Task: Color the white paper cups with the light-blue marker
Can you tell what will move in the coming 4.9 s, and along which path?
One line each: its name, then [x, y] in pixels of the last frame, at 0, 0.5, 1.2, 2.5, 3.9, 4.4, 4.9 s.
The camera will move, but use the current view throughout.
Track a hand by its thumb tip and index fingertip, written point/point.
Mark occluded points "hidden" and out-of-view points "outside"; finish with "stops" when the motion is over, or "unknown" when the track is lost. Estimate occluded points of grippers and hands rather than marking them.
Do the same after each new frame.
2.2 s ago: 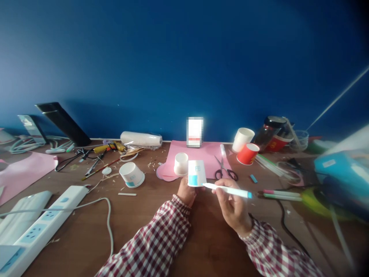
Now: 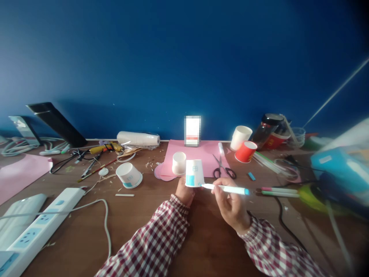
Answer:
light-blue marker with white barrel: [226, 189] [227, 187] [228, 185] [236, 178] [227, 188] [244, 180] [230, 179]
white paper cup with blue drawings: [194, 173] [194, 173] [193, 173] [193, 173] [192, 174] [194, 174] [199, 183]
left hand: [202, 177]/[199, 179] [203, 176]/[200, 178] [204, 174]/[202, 175] [204, 174]/[204, 175] [203, 175]/[204, 181] [205, 175]/[205, 177] [199, 187]/[199, 176]
right hand: [216, 186]/[214, 189] [218, 184]/[214, 186] [219, 183]/[215, 186] [228, 174]/[224, 177] [219, 186]/[215, 190] [234, 175]/[228, 170] [223, 173]/[220, 170]

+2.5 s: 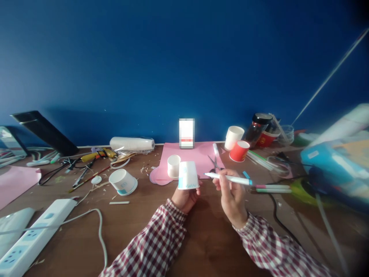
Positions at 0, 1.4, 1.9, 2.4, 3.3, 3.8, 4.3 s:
light-blue marker with white barrel: [229, 178] [222, 189] [237, 179] [225, 179] [177, 138] [107, 168] [161, 166]
white paper cup with blue drawings: [188, 175] [187, 176] [189, 177] [194, 185] [162, 155] [121, 188] [121, 183]
left hand: [198, 176]/[199, 176] [198, 177]/[199, 183] [200, 177]/[201, 179] [194, 189]/[193, 179] [166, 177]/[164, 175] unknown
right hand: [222, 174]/[218, 178] [213, 187]/[210, 192] [228, 175]/[222, 171] [217, 174]/[214, 170] [156, 151]/[162, 135] [94, 183]/[100, 168] [151, 171]/[147, 164]

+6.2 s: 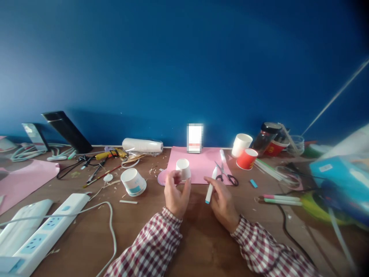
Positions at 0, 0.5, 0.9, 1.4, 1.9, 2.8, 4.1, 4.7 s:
light-blue marker with white barrel: [212, 185] [213, 184] [225, 179] [227, 180] [242, 174] [233, 177] [230, 178] [221, 183]
plain white paper cup: [183, 168] [190, 171] [210, 180] [208, 180] [224, 172] [215, 178] [212, 180] [203, 189]
plain white paper cup: hidden hidden [196, 182] [195, 181] [189, 169] [192, 175] [174, 169] [174, 170]
left hand: [189, 180]/[181, 172] [188, 181]/[184, 165] [201, 190]/[195, 173] [199, 185]/[197, 188] [183, 172]/[180, 170] [185, 182]/[184, 178] [178, 177]/[165, 162] [209, 196]/[204, 178]
right hand: [212, 190]/[204, 179] [205, 190]/[207, 177] [211, 186]/[220, 173] [215, 183]/[223, 172] [230, 174]/[240, 166] [221, 180]/[230, 169] [217, 183]/[226, 170] [211, 190]/[215, 175]

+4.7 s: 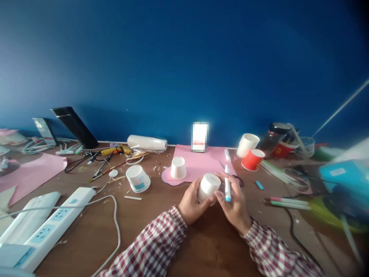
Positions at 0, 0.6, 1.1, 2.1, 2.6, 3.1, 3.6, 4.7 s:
plain white paper cup: [209, 188] [200, 179] [206, 178] [211, 176] [210, 174] [207, 172] [208, 173] [207, 176]
left hand: [214, 195]/[209, 177] [193, 170]/[208, 175] [199, 176]/[208, 174] [201, 177]/[203, 174] [200, 177]/[204, 175] [200, 176]/[204, 176] [201, 177]/[205, 177] [207, 183]/[211, 177]
right hand: [217, 189]/[221, 174] [227, 183]/[224, 175] [217, 190]/[218, 178] [222, 186]/[220, 177] [221, 185]/[219, 176] [219, 186]/[218, 177] [219, 186]/[218, 177] [215, 188]/[216, 177]

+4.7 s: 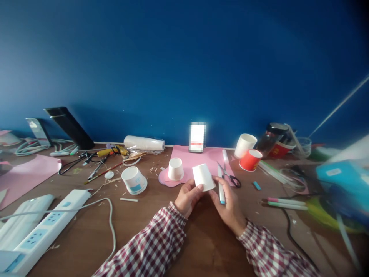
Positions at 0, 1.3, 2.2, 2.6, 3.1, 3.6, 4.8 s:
light-blue marker with white barrel: [221, 185] [216, 182] [218, 180] [224, 179] [218, 185] [230, 188] [227, 189]
left hand: [203, 185]/[208, 178] [201, 182]/[203, 175] [204, 184]/[205, 177] [196, 176]/[201, 174] [196, 177]/[202, 175] [192, 172]/[201, 173] [190, 171]/[201, 175]
right hand: [212, 189]/[213, 179] [208, 187]/[210, 184] [207, 188]/[211, 178] [210, 188]/[217, 174] [209, 190]/[210, 181] [223, 186]/[219, 178] [218, 186]/[215, 187]

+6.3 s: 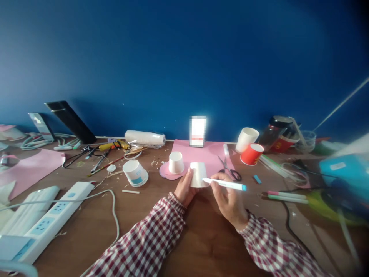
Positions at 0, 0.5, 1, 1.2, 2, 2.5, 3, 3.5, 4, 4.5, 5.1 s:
light-blue marker with white barrel: [225, 184] [224, 184] [224, 183] [224, 184] [224, 184] [225, 184] [224, 184] [227, 182] [228, 181] [227, 182] [232, 180]
right hand: [213, 182]/[211, 181] [213, 181]/[210, 181] [213, 181]/[211, 181] [213, 181]/[210, 181] [213, 184]/[211, 187] [213, 182]/[210, 180] [213, 182]/[211, 181] [215, 179]/[213, 180] [216, 178]/[215, 180] [216, 180]/[213, 182] [220, 177]/[217, 180]

